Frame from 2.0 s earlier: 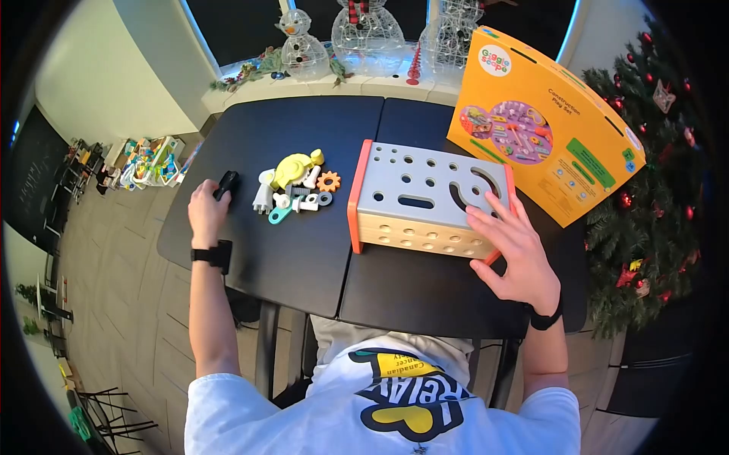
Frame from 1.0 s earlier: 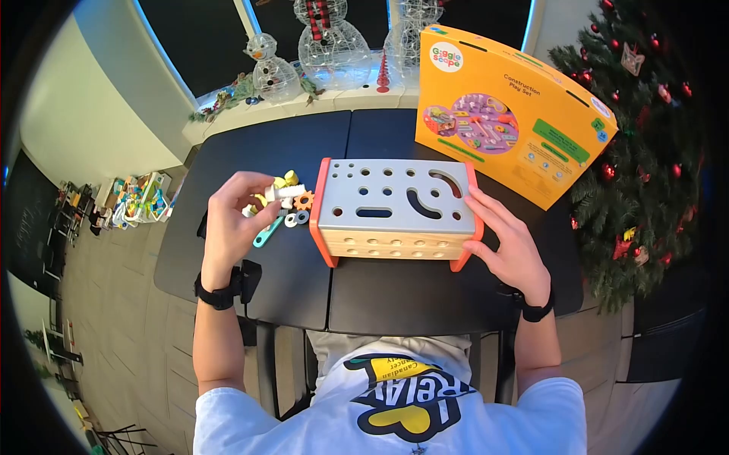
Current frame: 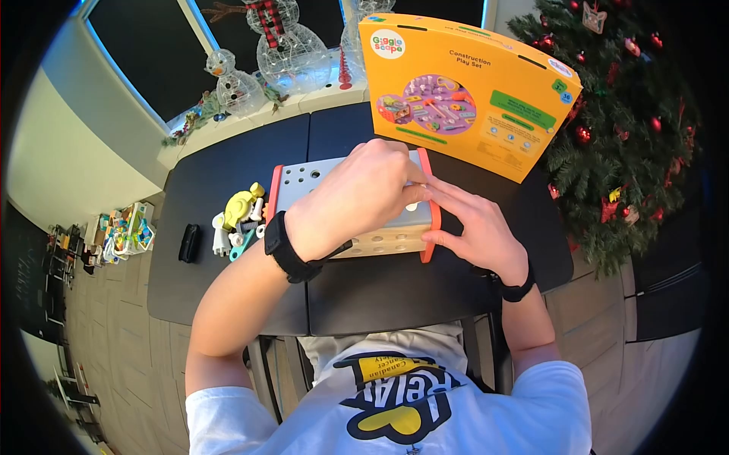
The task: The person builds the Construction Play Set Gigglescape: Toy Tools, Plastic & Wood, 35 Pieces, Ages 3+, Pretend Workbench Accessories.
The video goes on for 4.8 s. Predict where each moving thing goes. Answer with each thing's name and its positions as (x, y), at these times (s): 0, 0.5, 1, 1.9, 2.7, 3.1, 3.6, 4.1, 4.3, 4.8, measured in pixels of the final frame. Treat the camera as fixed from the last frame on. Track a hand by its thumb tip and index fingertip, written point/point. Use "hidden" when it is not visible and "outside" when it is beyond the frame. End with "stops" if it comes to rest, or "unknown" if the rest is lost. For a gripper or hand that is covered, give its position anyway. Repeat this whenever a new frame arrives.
left hand: (413, 195)/(417, 184) (416, 183)/(426, 181) (385, 199)/(404, 205) (414, 177)/(420, 172) (414, 186)/(410, 185) (394, 204)/(408, 210) (415, 204)/(410, 196) (418, 192)/(420, 179) (417, 203)/(420, 186) (422, 205)/(409, 180)

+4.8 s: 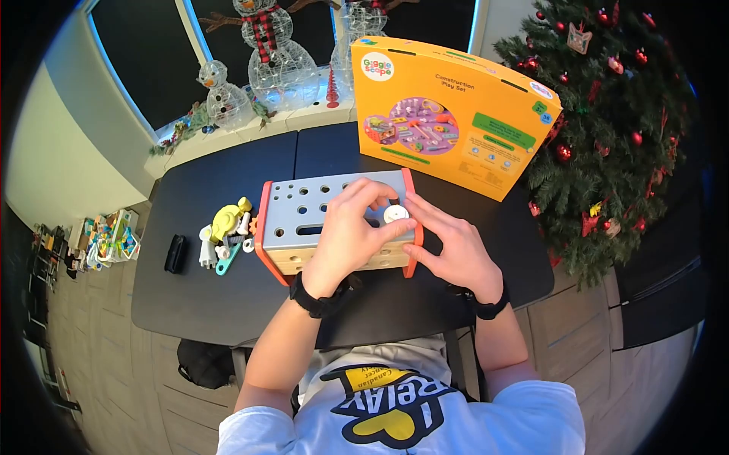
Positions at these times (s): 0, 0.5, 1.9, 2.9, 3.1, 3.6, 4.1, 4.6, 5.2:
white toy bolt with round head: (395, 215) (396, 216) hidden (397, 218) hidden hidden hidden (397, 225) (386, 235)
left hand: (405, 222)/(393, 198) (402, 224)/(400, 203) (403, 218)/(397, 214) (402, 222)/(410, 218) (398, 217)/(388, 214) (388, 226)/(403, 225) (395, 225)/(390, 221) (394, 250)/(395, 229) (319, 250)/(325, 206)
right hand: (408, 249)/(407, 202) (408, 249)/(408, 202) (409, 250)/(410, 201) (409, 250)/(409, 200) (407, 251)/(408, 202) (408, 250)/(407, 200) (409, 251)/(409, 201) (418, 264)/(407, 210) (388, 283)/(405, 234)

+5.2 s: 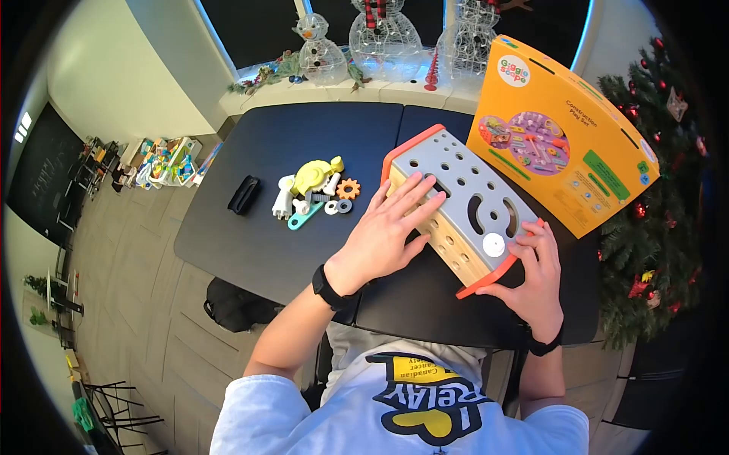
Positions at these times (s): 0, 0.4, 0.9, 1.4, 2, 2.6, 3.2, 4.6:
wooden toy toolbox workbench with orange ends: (458, 210) (456, 206) (455, 206) (457, 208) (458, 209) (458, 209) (470, 201) (475, 234)
gray toy bolt: (319, 198) (319, 198) (320, 197) (321, 197) (372, 211) (460, 243) (452, 228) (452, 228)
left hand: (421, 238)/(446, 196) (410, 237)/(435, 198) (331, 183)/(326, 175) (311, 201)/(311, 191) (361, 227)/(352, 205) (453, 256)/(443, 246) (376, 207)/(364, 189) (413, 282)/(391, 165)
right hand: (478, 290)/(511, 249) (483, 285)/(512, 250) (487, 283)/(513, 249) (484, 286)/(512, 249) (485, 285)/(511, 249) (486, 284)/(510, 249) (515, 264)/(547, 230) (559, 221)/(552, 195)

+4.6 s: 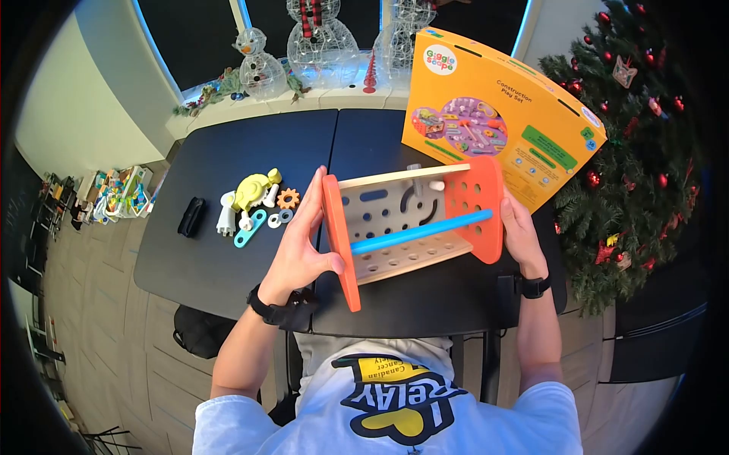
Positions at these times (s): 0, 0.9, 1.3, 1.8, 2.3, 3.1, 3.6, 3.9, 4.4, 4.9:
gray toy bolt: (416, 179) (416, 179) (416, 179) (416, 179) (416, 179) (381, 217) stops
gray toy nut: (286, 215) (286, 215) (286, 215) (288, 213) (363, 203) (444, 214) (410, 214) (397, 218) (393, 219) (389, 217)
left hand: (348, 280)/(317, 169) (345, 267)/(330, 241) (317, 252)/(311, 244) (291, 220)/(279, 212) (355, 220)/(359, 193) (371, 206)/(358, 204) (376, 215)/(363, 213) stops
right hand: (500, 200)/(491, 176) (479, 181)/(467, 161) (459, 164)/(446, 152) (453, 163)/(442, 149) (409, 218)/(401, 185) (446, 218)/(444, 212) (407, 225)/(412, 213) (400, 226)/(403, 220) (393, 213)/(400, 216) (393, 219)/(399, 228)

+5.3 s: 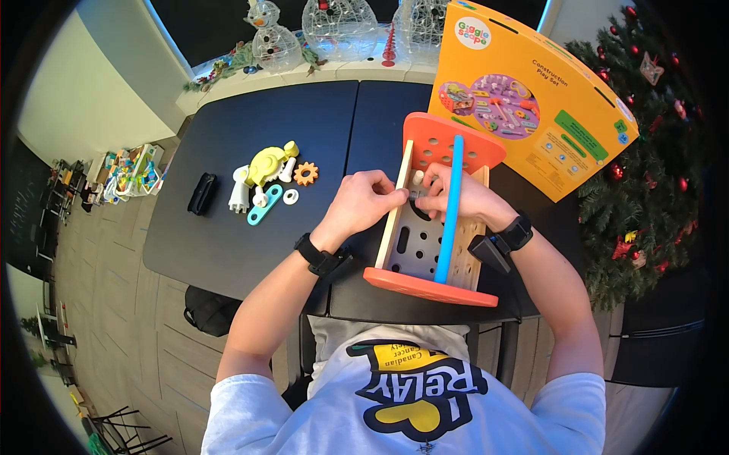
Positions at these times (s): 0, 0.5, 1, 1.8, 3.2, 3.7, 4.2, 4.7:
right hand: (418, 194)/(425, 195) (416, 185)/(429, 199) (416, 189)/(419, 201) (413, 182)/(418, 193) (408, 188)/(415, 191) (407, 203)/(412, 184) (408, 190)/(414, 201) (409, 192)/(415, 204)

